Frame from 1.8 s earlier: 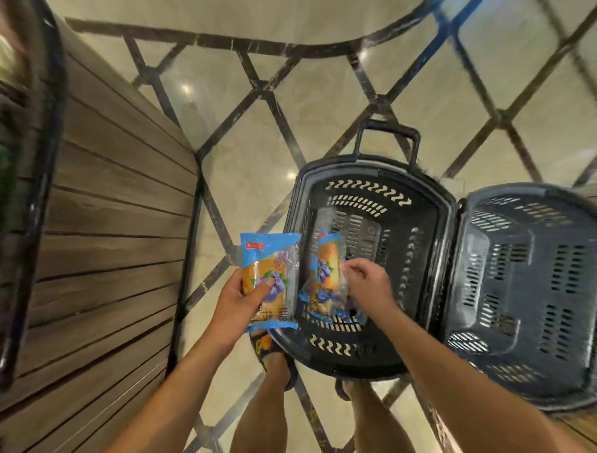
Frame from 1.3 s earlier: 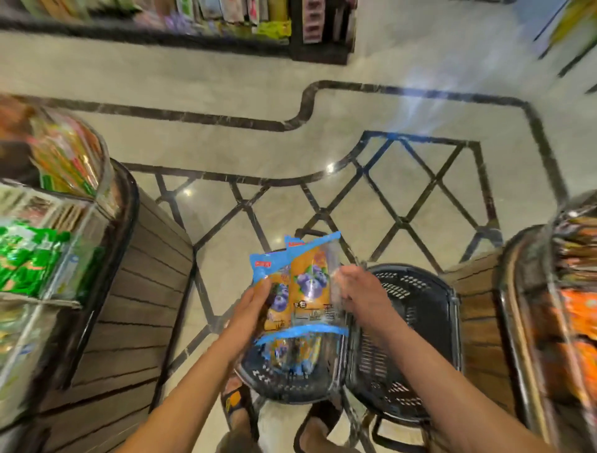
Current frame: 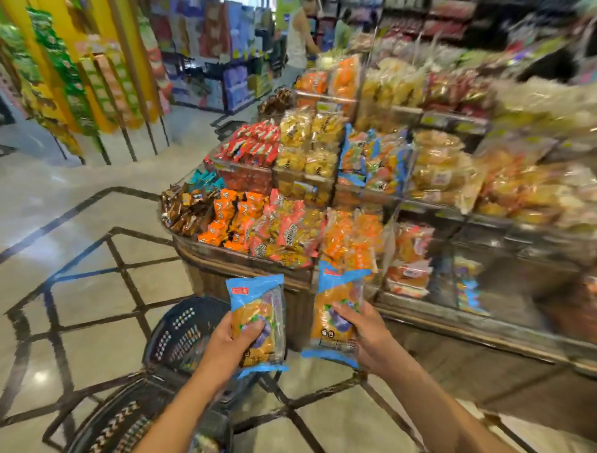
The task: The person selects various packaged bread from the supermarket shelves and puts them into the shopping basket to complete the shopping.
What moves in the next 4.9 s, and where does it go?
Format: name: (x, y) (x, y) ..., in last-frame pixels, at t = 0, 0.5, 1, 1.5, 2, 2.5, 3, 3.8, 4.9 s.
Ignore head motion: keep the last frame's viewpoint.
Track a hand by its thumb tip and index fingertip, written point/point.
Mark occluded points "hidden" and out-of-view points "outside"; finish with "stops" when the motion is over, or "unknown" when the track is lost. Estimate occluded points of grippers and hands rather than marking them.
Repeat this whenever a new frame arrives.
blue-edged blueberry bread packet: (257, 324) (467, 332) (500, 296) (474, 256) (458, 257) (457, 264) (475, 261) (473, 278) (467, 289)
blue-edged blueberry bread packet: (338, 315) (552, 361) (571, 331) (526, 272) (467, 264) (460, 264) (480, 253) (480, 253) hidden
left hand: (259, 326)/(261, 326) (473, 333)/(465, 334) (503, 295)/(497, 288) (477, 254)/(470, 247) (458, 259)/(459, 254) (460, 263)/(451, 260) (479, 258)/(470, 260) (469, 285)/(450, 275) (464, 270)/(449, 255)
right hand: (326, 304)/(328, 299) (555, 351)/(540, 341) (570, 327)/(558, 323) (523, 273)/(523, 267) (473, 279)/(464, 271) (468, 280)/(466, 268) (484, 254)/(481, 255) (484, 280)/(472, 270) (469, 254)/(461, 247)

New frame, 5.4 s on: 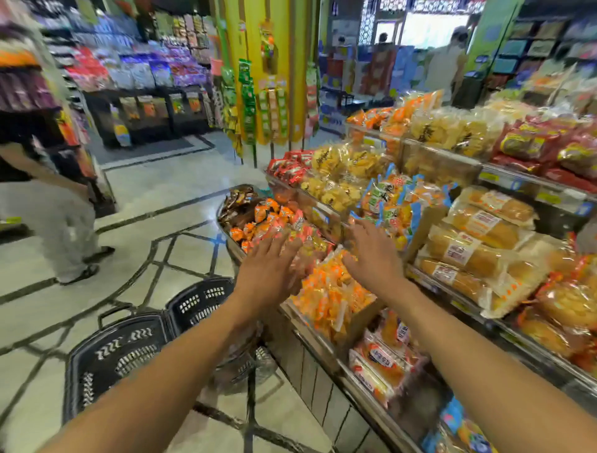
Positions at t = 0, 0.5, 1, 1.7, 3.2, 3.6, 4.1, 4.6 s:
blue-edged blueberry bread packet: hidden hidden (137, 423) (137, 423) (126, 426) (122, 418) (98, 393) (82, 413)
left hand: (299, 270)/(298, 243) (83, 281)/(74, 245) outside (54, 377)/(51, 366) (81, 411)/(77, 395) (81, 411)/(77, 395) (87, 382)/(96, 388) (80, 407)/(79, 408)
right hand: (344, 254)/(349, 226) (138, 241)/(144, 212) (52, 251)/(51, 232) (99, 360)/(107, 355) (128, 418)/(133, 419) (127, 411)/(125, 418) (107, 384)/(103, 388) (141, 403)/(145, 405)

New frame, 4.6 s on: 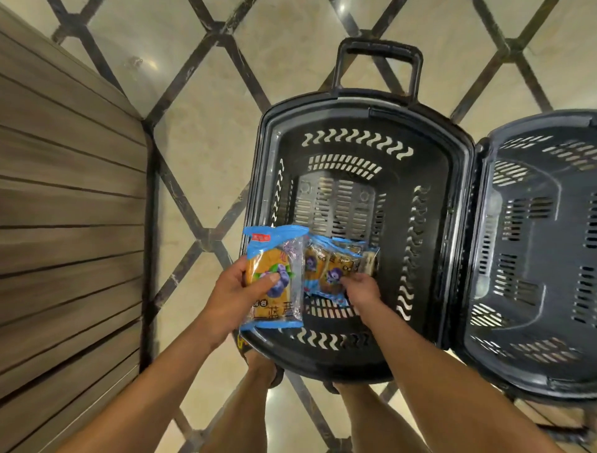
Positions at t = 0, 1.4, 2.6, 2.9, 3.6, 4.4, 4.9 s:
blue-edged blueberry bread packet: (328, 270) outside hidden hidden hidden outside outside

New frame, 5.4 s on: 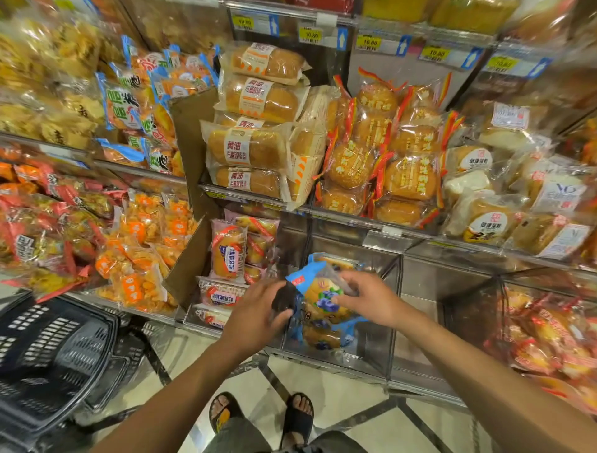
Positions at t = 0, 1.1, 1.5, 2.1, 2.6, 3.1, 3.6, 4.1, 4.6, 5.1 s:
blue-edged blueberry bread packet: (326, 297) (321, 315) stops
left hand: (291, 310)/(286, 284) (230, 337)/(228, 305) outside outside outside outside outside outside outside outside
right hand: (333, 299)/(335, 292) (271, 289)/(271, 283) (35, 325)/(21, 271) outside outside outside outside outside outside outside

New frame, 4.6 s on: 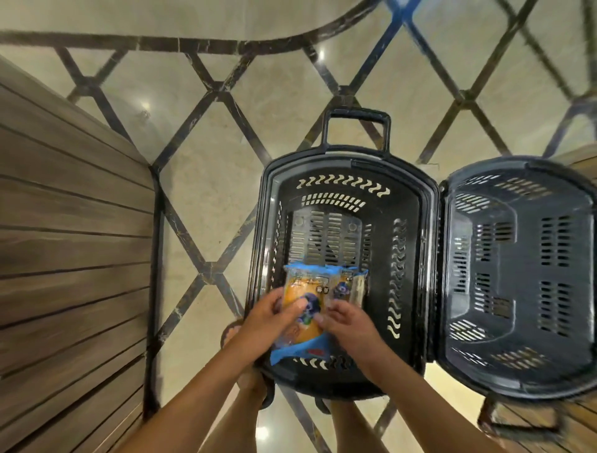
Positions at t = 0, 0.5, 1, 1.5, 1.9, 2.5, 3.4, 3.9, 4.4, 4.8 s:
blue-edged blueberry bread packet: (306, 311) (276, 307) (274, 313) (319, 337) hidden hidden hidden hidden hidden hidden
blue-edged blueberry bread packet: (360, 288) (359, 292) (354, 298) (385, 310) hidden hidden hidden hidden hidden hidden
left hand: (306, 303)/(302, 294) (279, 294)/(275, 292) (280, 301)/(276, 291) (328, 314)/(322, 301) unknown
right hand: (315, 318)/(316, 314) (352, 294)/(355, 302) (360, 300)/(362, 300) (415, 310)/(438, 329) unknown

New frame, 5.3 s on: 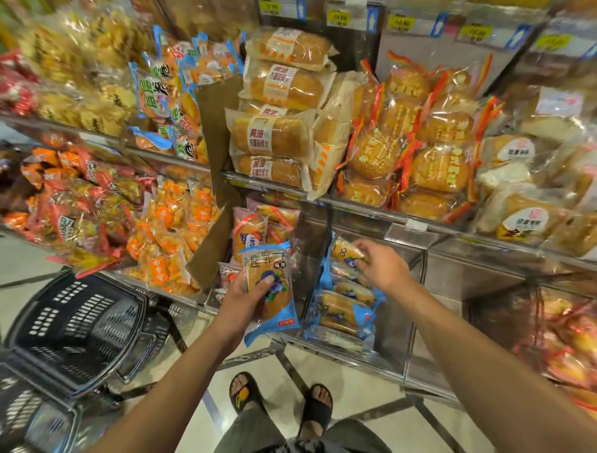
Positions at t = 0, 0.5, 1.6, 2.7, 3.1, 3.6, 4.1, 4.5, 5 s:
blue-edged blueberry bread packet: (270, 291) (273, 293) (346, 284) hidden hidden hidden hidden hidden hidden
left hand: (270, 277)/(272, 268) (272, 279)/(274, 273) (312, 298)/(300, 270) (38, 414)/(16, 364) outside outside outside outside outside
right hand: (357, 261)/(354, 245) (368, 259)/(364, 242) (351, 286)/(349, 262) (82, 334)/(75, 280) outside outside outside/(3, 449) (73, 440)/(91, 423) (66, 442)/(80, 423)

